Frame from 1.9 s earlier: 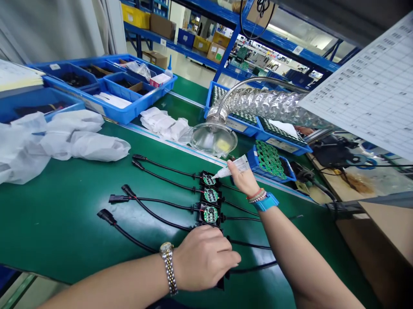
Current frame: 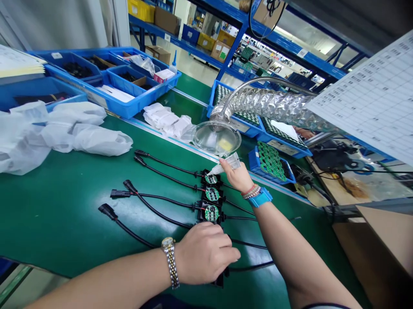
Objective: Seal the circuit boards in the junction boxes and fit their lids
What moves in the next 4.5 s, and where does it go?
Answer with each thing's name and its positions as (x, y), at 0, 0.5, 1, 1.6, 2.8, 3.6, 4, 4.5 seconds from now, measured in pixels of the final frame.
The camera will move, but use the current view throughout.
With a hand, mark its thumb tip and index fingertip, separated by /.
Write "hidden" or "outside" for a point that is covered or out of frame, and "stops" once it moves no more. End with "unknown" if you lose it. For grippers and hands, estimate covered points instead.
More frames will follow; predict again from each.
white sealant tube: (225, 165) (228, 165) (229, 169) (243, 182) (238, 189) (233, 189) (235, 194) (262, 204)
left hand: (233, 257)/(232, 258) (232, 258)/(231, 259) (232, 258)/(230, 259) (232, 258)/(231, 260) (230, 259)/(231, 259) (230, 259)/(229, 260) (230, 260)/(229, 261) (197, 210)/(198, 206)
right hand: (220, 160)/(222, 170) (221, 161)/(224, 171) (222, 165)/(225, 176) (234, 178)/(230, 185) (231, 184)/(227, 192) (225, 183)/(224, 193) (226, 188)/(226, 198) (254, 197)/(250, 213)

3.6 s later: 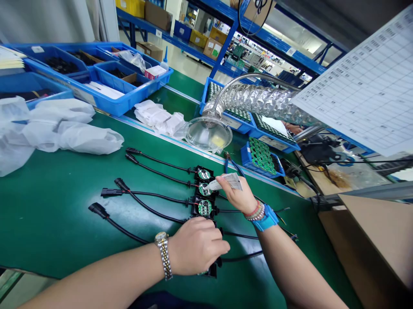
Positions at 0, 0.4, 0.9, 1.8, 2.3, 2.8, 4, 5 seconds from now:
white sealant tube: (225, 183) (227, 188) (252, 196) (238, 221) (240, 225) (243, 229) (235, 216) (244, 232)
left hand: (222, 250)/(221, 251) (222, 250)/(221, 251) (190, 205)/(191, 202) (190, 204)/(192, 203) (192, 202)/(192, 205) stops
right hand: (217, 178)/(216, 187) (218, 183)/(218, 192) (244, 190)/(241, 205) (234, 215)/(228, 221) (235, 219)/(229, 223) (236, 223)/(229, 226) (230, 212)/(225, 218) (238, 224)/(233, 229)

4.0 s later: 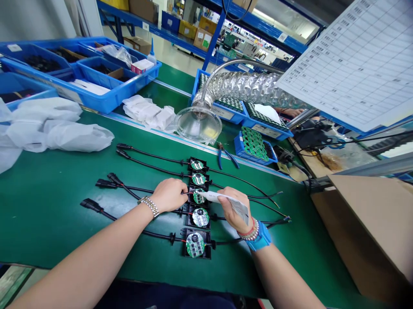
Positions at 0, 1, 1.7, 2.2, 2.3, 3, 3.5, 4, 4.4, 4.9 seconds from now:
white sealant tube: (225, 201) (233, 214) (237, 228) (238, 239) (240, 238) (225, 225) (229, 233) (232, 242) (239, 258) (238, 266)
right hand: (220, 197)/(216, 203) (227, 207)/(223, 213) (225, 220)/(225, 227) (225, 235)/(226, 235) (227, 234)/(227, 234) (214, 220)/(216, 225) (216, 228)/(218, 230) (217, 240)/(221, 238) (227, 255)/(224, 253) (224, 269)/(221, 259)

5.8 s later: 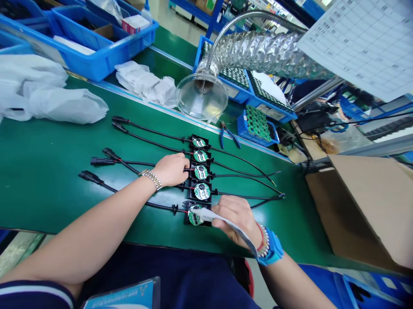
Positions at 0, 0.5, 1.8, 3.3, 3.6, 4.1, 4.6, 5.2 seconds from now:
white sealant tube: (227, 223) (230, 227) (251, 178) (239, 140) stops
black junction box with circuit board and cables: (197, 214) (197, 214) hidden (204, 218) (217, 227) (217, 225) (210, 220) (204, 217)
left hand: (187, 172)/(187, 171) (187, 172)/(187, 171) (187, 172)/(186, 171) (181, 215)/(183, 213) (199, 220)/(194, 222) (199, 213)/(191, 219) (201, 218)/(196, 217) (191, 228)/(198, 221)
right hand: (213, 225)/(212, 218) (216, 230)/(215, 224) (252, 167)/(244, 182) (229, 218)/(223, 215) (244, 226)/(235, 219) (260, 242)/(244, 234) (236, 258)/(220, 245) (232, 240)/(218, 232)

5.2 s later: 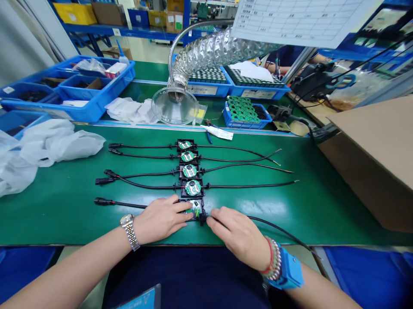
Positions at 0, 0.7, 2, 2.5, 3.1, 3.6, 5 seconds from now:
black junction box with circuit board and cables: (192, 210) (193, 209) (191, 214) (191, 216) (191, 216) (195, 217) (190, 231)
left hand: (185, 224)/(193, 216) (186, 223)/(194, 217) (177, 231)/(187, 220) (176, 215)/(177, 217) (173, 221)/(175, 219) (193, 229)/(200, 214) (187, 184)/(183, 187)
right hand: (217, 226)/(208, 222) (219, 212)/(211, 212) (194, 229)/(189, 218) (195, 228)/(189, 219) (192, 231)/(185, 217) (214, 218)/(205, 217) (215, 199)/(207, 194)

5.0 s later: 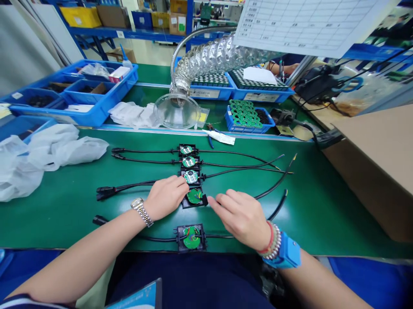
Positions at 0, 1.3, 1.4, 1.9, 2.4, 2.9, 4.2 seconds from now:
left hand: (188, 191)/(184, 193) (189, 211)/(192, 204) (188, 211)/(192, 204) (186, 216)/(190, 210) (186, 216)/(191, 209) (186, 216)/(192, 209) (173, 197)/(174, 199)
right hand: (216, 208)/(208, 202) (207, 204)/(198, 200) (209, 203)/(201, 201) (203, 199)/(200, 201) (211, 200)/(208, 203) (208, 202)/(207, 206) (195, 212)/(189, 206)

